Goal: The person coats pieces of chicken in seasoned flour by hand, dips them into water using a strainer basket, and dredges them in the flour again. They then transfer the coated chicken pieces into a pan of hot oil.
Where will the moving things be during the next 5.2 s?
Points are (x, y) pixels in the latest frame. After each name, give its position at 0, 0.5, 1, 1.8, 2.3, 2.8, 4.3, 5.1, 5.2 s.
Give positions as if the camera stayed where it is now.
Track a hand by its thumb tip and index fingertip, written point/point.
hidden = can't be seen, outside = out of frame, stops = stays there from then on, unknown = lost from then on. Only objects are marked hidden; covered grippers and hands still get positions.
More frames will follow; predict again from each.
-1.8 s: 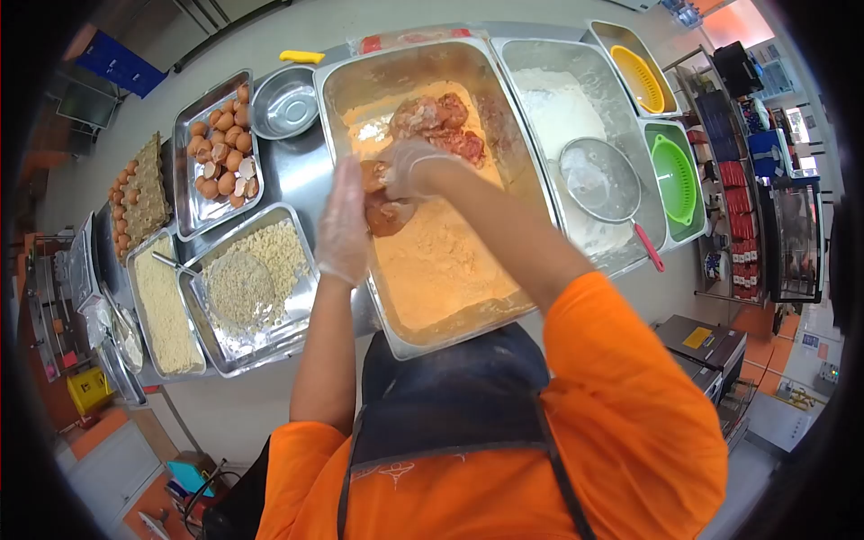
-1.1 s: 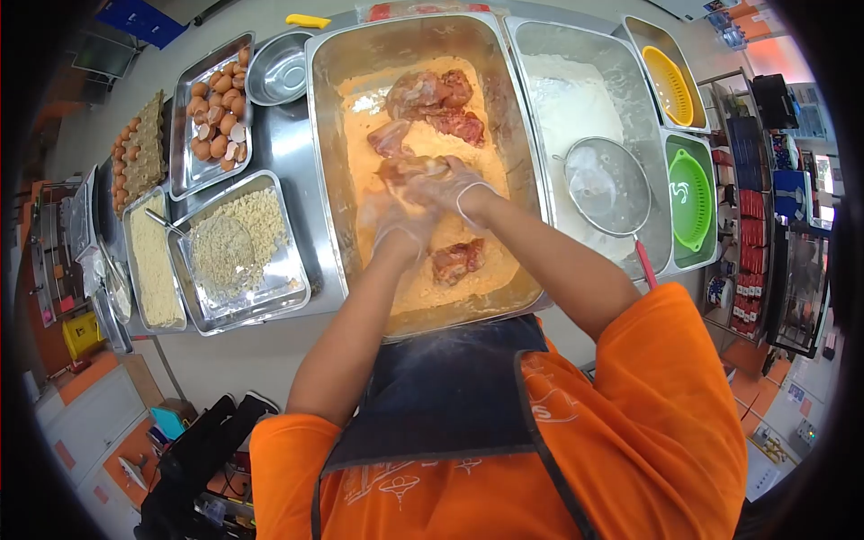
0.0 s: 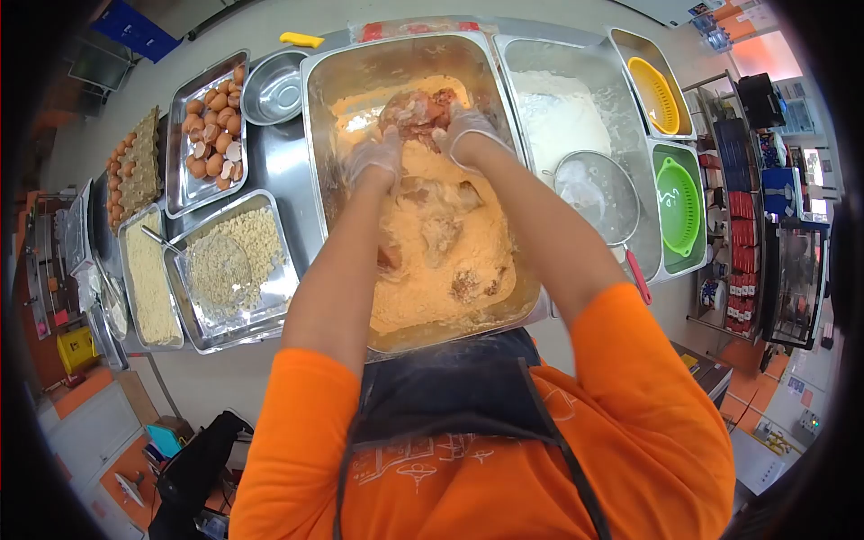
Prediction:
pile of chicken pieces: (421, 182) (429, 230) (431, 256) (418, 217) (428, 240) (432, 255) (428, 230) (427, 250) (426, 253)
left hand: (388, 125)/(354, 132) (402, 205)/(373, 185) (412, 235)/(369, 215) (392, 137)/(368, 153) (407, 204)/(395, 208) (415, 194)/(384, 194) (390, 214)/(388, 217) (419, 182)/(409, 188) (420, 202)/(400, 200)
right hand: (436, 133)/(457, 109) (441, 221)/(454, 198) (448, 268)/(441, 222) (398, 122)/(407, 106) (449, 188)/(431, 161) (445, 208)/(459, 175) (447, 173)/(463, 158) (422, 194)/(435, 180) (434, 225)/(441, 196)

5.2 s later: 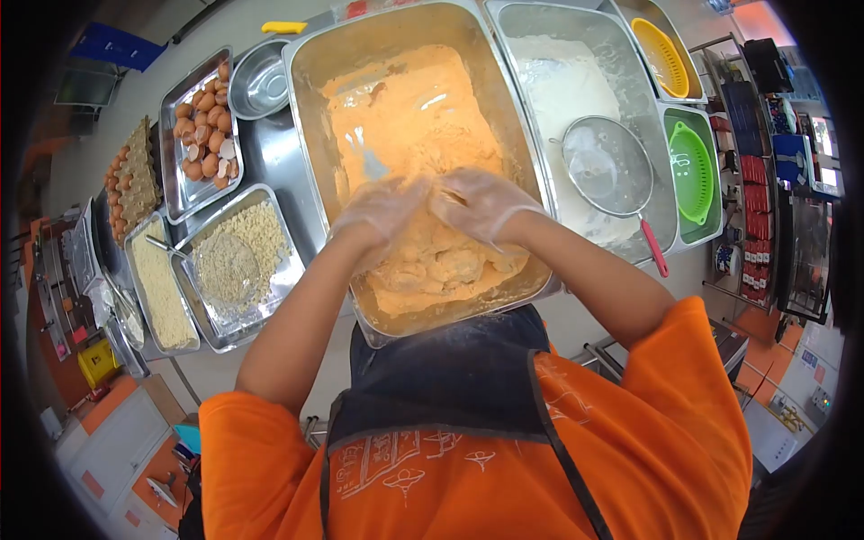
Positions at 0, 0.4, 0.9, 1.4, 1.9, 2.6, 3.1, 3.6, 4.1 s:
pile of chicken pieces: (432, 236) (434, 232) (435, 218) (429, 228) (448, 226) (449, 219) (446, 235) (450, 236) (456, 208)
floured chicken skin scrap: hidden hidden hidden hidden (397, 115) (206, 122) stops
left hand: (421, 184)/(401, 182) (400, 183)/(415, 200) (393, 180)/(413, 188) (383, 190)/(409, 193) (396, 199)/(395, 194) (358, 143)/(344, 155) (410, 170)/(400, 181) (429, 204)/(393, 191) (416, 180)/(412, 185)
right hand: (437, 207)/(443, 175) (424, 191)/(463, 158) (459, 265)/(461, 254) (467, 235)/(460, 212) (378, 127)/(389, 107) (401, 121)/(417, 107) (437, 192)/(445, 171) (463, 210)/(464, 179) (426, 159)/(422, 164)

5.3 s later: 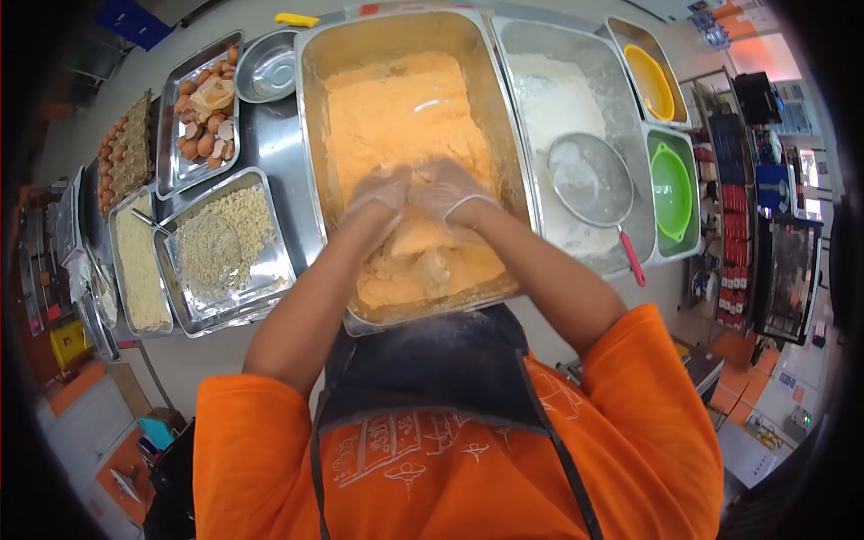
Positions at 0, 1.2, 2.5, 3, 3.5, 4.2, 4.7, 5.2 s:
pile of chicken pieces: (421, 236) (431, 207) (420, 221) (425, 218) (433, 195) (430, 227) (402, 203) (407, 193)
left hand: (410, 169)/(391, 175) (383, 203)/(396, 213) (394, 178)/(385, 189) (419, 196)/(375, 207) (373, 145)/(374, 157) (402, 217)/(397, 201) (412, 206)/(400, 210) (366, 121)/(352, 110)
right hand: (410, 185)/(423, 191) (422, 205)/(424, 204) (419, 181)/(436, 153) (419, 233)/(429, 221) (391, 140)/(394, 151) (416, 166)/(419, 165) (421, 220)/(428, 205) (415, 113)/(439, 109)

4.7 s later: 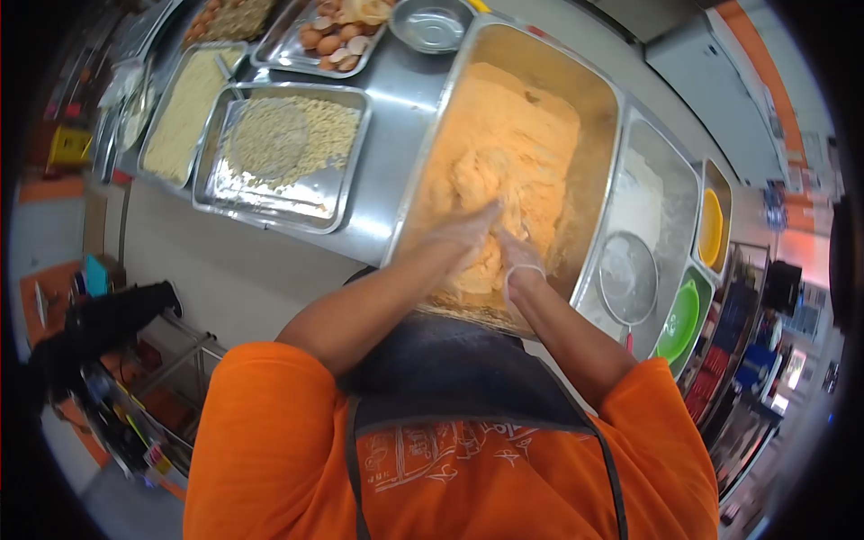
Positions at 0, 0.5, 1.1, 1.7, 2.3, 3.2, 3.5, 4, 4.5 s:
pile of chicken pieces: (489, 209) (499, 205) (490, 258) (477, 250) (481, 245) (509, 198) (479, 218) (469, 241) (476, 238)
left hand: (504, 217)/(480, 214) (517, 127)/(504, 109) (503, 228)/(462, 192) (459, 173)/(460, 193) (532, 190)/(515, 190) (526, 189)/(491, 150) (518, 120)/(484, 102) (493, 183)/(459, 180) (481, 206)/(444, 203)
right hand: (499, 233)/(504, 224) (554, 147)/(564, 156) (522, 183)/(530, 191) (474, 185)/(494, 168) (527, 205)/(546, 212) (548, 213)/(546, 197) (543, 151)/(550, 142) (504, 215)/(522, 211) (522, 240)/(529, 241)

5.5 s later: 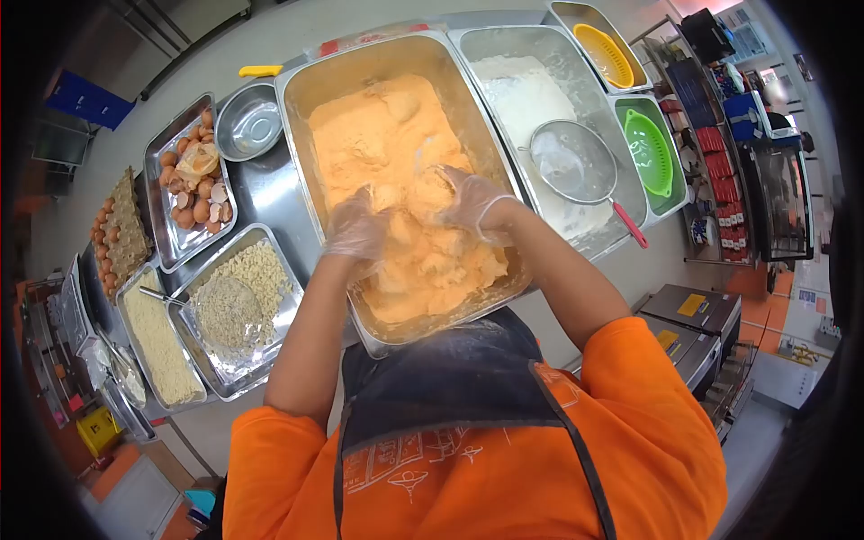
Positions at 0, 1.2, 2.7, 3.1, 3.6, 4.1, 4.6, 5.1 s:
pile of chicken pieces: (421, 229) (404, 243) stops
floured chicken piece: hidden (429, 191) (562, 56) (605, 64) (602, 61) (602, 61) (602, 61) hidden
floured chicken piece: hidden (370, 93) (424, 45) (602, 29) (673, 64) hidden hidden hidden
floured chicken piece: hidden hidden hidden hidden hidden hidden (417, 149) (424, 166)
left hand: (392, 208)/(366, 190) (384, 107)/(381, 109) (443, 31)/(418, 25) (611, 13)/(594, 2) (598, 23)/(581, 19) (369, 141)/(333, 119) (398, 163)/(394, 131) (398, 178)/(404, 125)
right hand: (433, 218)/(436, 173) (441, 203)/(434, 192) (586, 65)/(579, 58) (612, 60)/(608, 49) (665, 63)/(656, 53) (413, 187)/(410, 178) (431, 179)/(431, 154) (418, 179)/(411, 169)

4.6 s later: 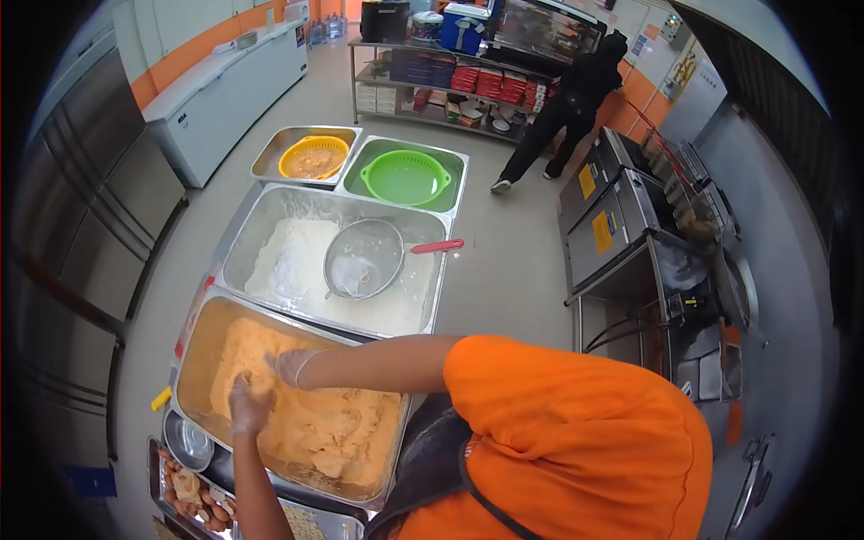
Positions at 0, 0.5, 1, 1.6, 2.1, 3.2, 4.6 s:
pile of chicken pieces: (331, 435) (331, 435) (331, 425) (348, 424) (334, 430) (333, 435) (347, 421)
floured chicken piece: (263, 378) (268, 391) (278, 351) (316, 163) (311, 175) hidden hidden
left hand: (269, 392)/(248, 375) (274, 403)/(243, 372) (319, 428)/(293, 426) (305, 435)/(286, 448) (300, 433)/(286, 440) (295, 423)/(279, 419) (342, 412)/(308, 421)
right hand: (298, 378)/(283, 363) (283, 393)/(277, 388) (275, 345)/(271, 339) (298, 151)/(301, 145) (344, 383)/(333, 380) (330, 403)/(295, 382) (329, 143)/(329, 141)

